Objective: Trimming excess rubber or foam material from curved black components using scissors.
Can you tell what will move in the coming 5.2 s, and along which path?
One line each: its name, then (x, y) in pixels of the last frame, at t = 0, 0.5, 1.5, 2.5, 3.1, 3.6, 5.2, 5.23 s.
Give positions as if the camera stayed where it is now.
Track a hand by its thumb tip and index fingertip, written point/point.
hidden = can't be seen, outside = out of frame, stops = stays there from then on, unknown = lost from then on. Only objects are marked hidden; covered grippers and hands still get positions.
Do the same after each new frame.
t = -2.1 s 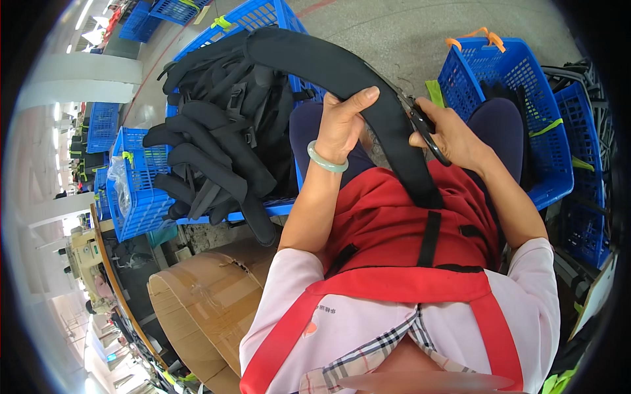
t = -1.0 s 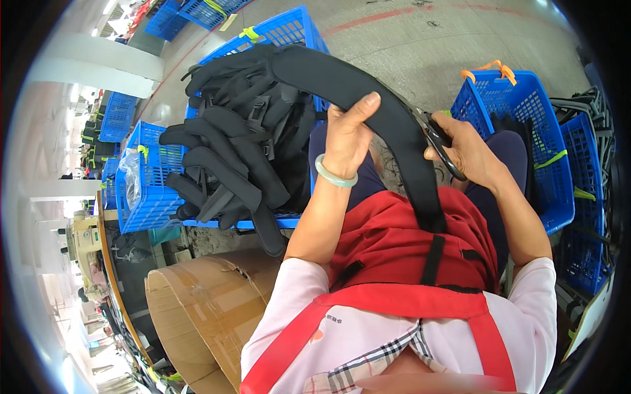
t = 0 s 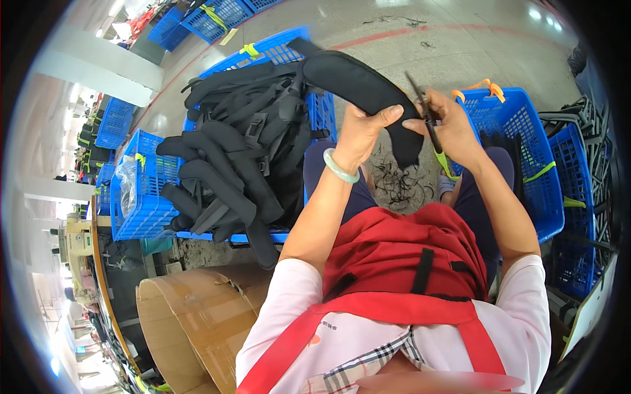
black-handled metal scissors: (426, 110) (402, 154) (411, 160) (417, 165) (419, 164) (427, 163) (447, 171) (447, 171)
curved black padded strap: (380, 96) (368, 143) (376, 146) (387, 157) (390, 159) (399, 164) (410, 181) (409, 181)
left hand: (398, 109)/(394, 100) (370, 142)/(365, 131) (362, 134)/(358, 123) (379, 143)/(378, 134) (385, 146)/(383, 136) (393, 139)/(392, 129) (415, 159)/(417, 154) (415, 160)/(416, 154)
right hand: (408, 128)/(424, 118) (398, 185)/(411, 163) (402, 189)/(419, 172) (407, 199)/(424, 169) (409, 195)/(424, 176) (417, 194)/(430, 174) (441, 202)/(461, 178) (441, 202)/(461, 179)

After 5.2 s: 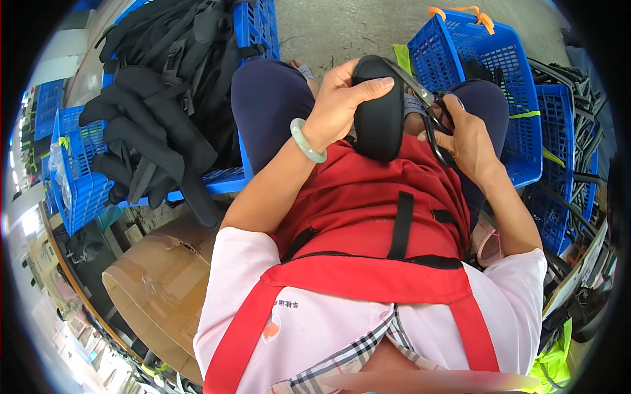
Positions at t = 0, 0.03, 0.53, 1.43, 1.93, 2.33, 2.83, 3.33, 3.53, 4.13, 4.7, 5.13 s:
black-handled metal scissors: (428, 101) (428, 102) (438, 112) (453, 125) (464, 135) (467, 134) (466, 128) (454, 118) (454, 100) (517, 89) (420, 91) (400, 84)
curved black padded strap: (380, 113) (379, 114) (382, 122) (389, 139) (394, 152) (395, 159) (396, 162) (394, 163) (398, 146) (423, 79) (290, 19) (317, 28)
left hand: (388, 85)/(391, 77) (388, 85)/(390, 77) (392, 95)/(398, 88) (410, 119)/(414, 107) (418, 141)/(426, 129) (423, 151)/(433, 136) (424, 157)/(434, 144) (420, 160)/(430, 146) (416, 144)/(424, 122) (403, 108)/(405, 122) (323, 45)/(319, 29) (352, 68)/(347, 52)
right hand: (418, 140)/(445, 112) (420, 141)/(446, 113) (433, 149)/(450, 127) (452, 160)/(470, 139) (466, 171)/(482, 152) (471, 172)/(486, 141) (479, 158)/(489, 123) (472, 141)/(481, 111) (448, 131)/(461, 115) (482, 78)/(486, 68) (390, 106)/(395, 92) (389, 116)/(394, 107)

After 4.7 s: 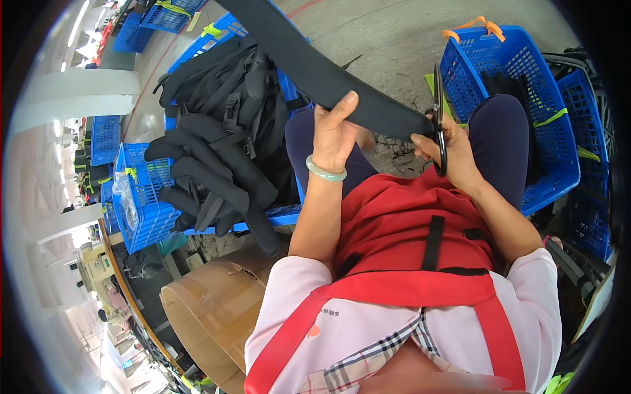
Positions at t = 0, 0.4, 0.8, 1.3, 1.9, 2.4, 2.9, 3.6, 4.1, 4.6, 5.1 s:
black-handled metal scissors: (438, 120) (421, 118) (429, 108) (422, 136) (420, 133) (410, 128) (413, 126) (413, 129) (411, 126) (408, 124) (407, 119)
curved black padded strap: (320, 77) (343, 82) (341, 78) (344, 82) (345, 87) (335, 79) (344, 85) (341, 84) stops
left hand: (350, 96)/(344, 82) (377, 111)/(370, 99) (382, 113)/(375, 100) (380, 119)/(373, 105) (375, 115)/(369, 102) (374, 113)/(365, 99) (375, 113)/(367, 100) (374, 114)/(366, 99) (374, 117)/(365, 100) (374, 120)/(370, 103) (373, 112)/(364, 96)
right hand: (414, 139)/(418, 125) (414, 148)/(420, 139) (412, 137)/(420, 130) (424, 181)/(435, 147) (416, 165)/(429, 143) (414, 158)/(418, 135) (421, 165)/(428, 131) (419, 170)/(431, 138) (423, 162)/(429, 130) (415, 149)/(425, 133) (411, 152)/(419, 125)

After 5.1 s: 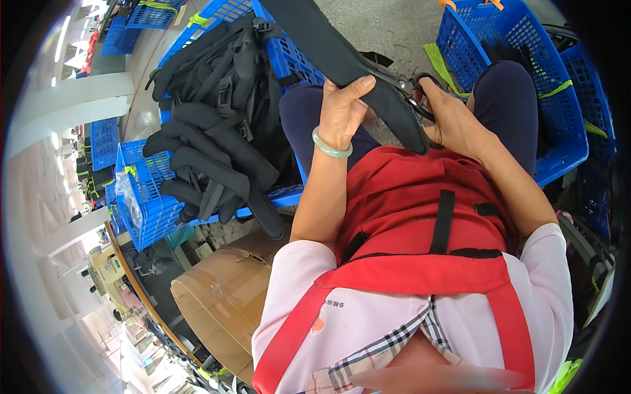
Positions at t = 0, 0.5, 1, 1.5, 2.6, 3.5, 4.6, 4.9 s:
black-handled metal scissors: (408, 87) (410, 87) (406, 87) (406, 85) (416, 79) (415, 92) (420, 94) (421, 92)
curved black padded strap: (330, 51) (336, 53) (338, 58) (341, 61) (351, 62) (353, 73) (368, 81) (371, 79)
left hand: (371, 81)/(359, 65) (355, 71)/(355, 56) (366, 77)/(357, 63) (373, 82)/(365, 68) (378, 86)/(375, 73) (376, 91)/(364, 72) (373, 89)/(363, 72) (376, 85)/(367, 72)
right hand: (416, 121)/(422, 93) (423, 115)/(428, 98) (413, 114)/(420, 97) (413, 118)/(421, 90) (427, 107)/(431, 87) (424, 122)/(428, 101) (422, 120)/(429, 103) (418, 117)/(425, 106)

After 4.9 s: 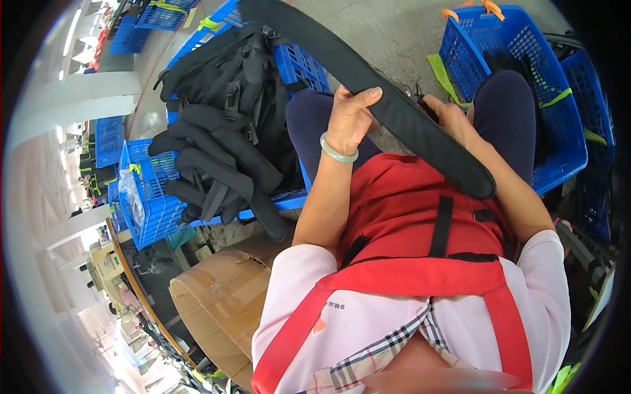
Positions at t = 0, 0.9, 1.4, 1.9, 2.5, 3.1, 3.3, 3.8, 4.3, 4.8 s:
black-handled metal scissors: (420, 100) (452, 97) (496, 105) (511, 109) (465, 25) (455, 39) (428, 42) (402, 56) (414, 69) (417, 107)
curved black padded strap: (373, 87) (430, 53) (562, 101) hidden hidden hidden hidden hidden hidden hidden
curved black padded strap: (240, 146) (240, 146) (240, 146) (240, 146) (240, 146) (213, 152) (217, 119) (314, 50) (309, 51) (313, 60)
left hand: (377, 93)/(369, 80) (388, 66)/(398, 61) (434, 126)/(439, 117) (443, 115)/(450, 108) (339, 199)/(349, 181) (211, 149)/(208, 143) (236, 108)/(231, 97) (357, 77)/(354, 67) (371, 87)/(365, 77) (367, 93)/(362, 80)
right hand: (417, 124)/(424, 114) (432, 72)/(432, 77) unknown

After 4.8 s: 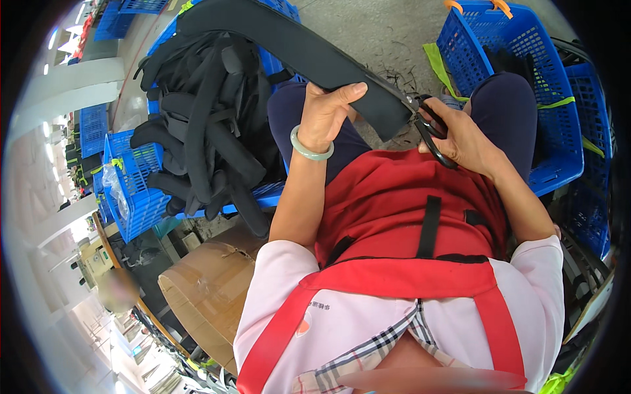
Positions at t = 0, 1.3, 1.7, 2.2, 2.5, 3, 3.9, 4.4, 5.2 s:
black-handled metal scissors: (414, 108) (399, 97) (402, 94) (394, 91) (395, 86) (393, 86) (397, 90) (394, 91) (392, 85)
curved black padded strap: (301, 49) (309, 40) (305, 46) (304, 46) (309, 43) (309, 46) (313, 52) (315, 58) (323, 57)
left hand: (359, 91)/(355, 76) (371, 91)/(368, 81) (356, 84)/(351, 72) (360, 88)/(351, 74) (330, 63)/(330, 51) (350, 79)/(341, 67) (337, 72)/(334, 60) (348, 78)/(338, 69) (345, 74)/(339, 65)
right hand: (417, 150)/(423, 113) (399, 137)/(410, 107) (414, 142)/(415, 103) (406, 122)/(404, 98) (404, 120)/(405, 99) (402, 117)/(405, 96) (407, 132)/(410, 97) (409, 122)/(405, 99) (404, 122)/(404, 90)

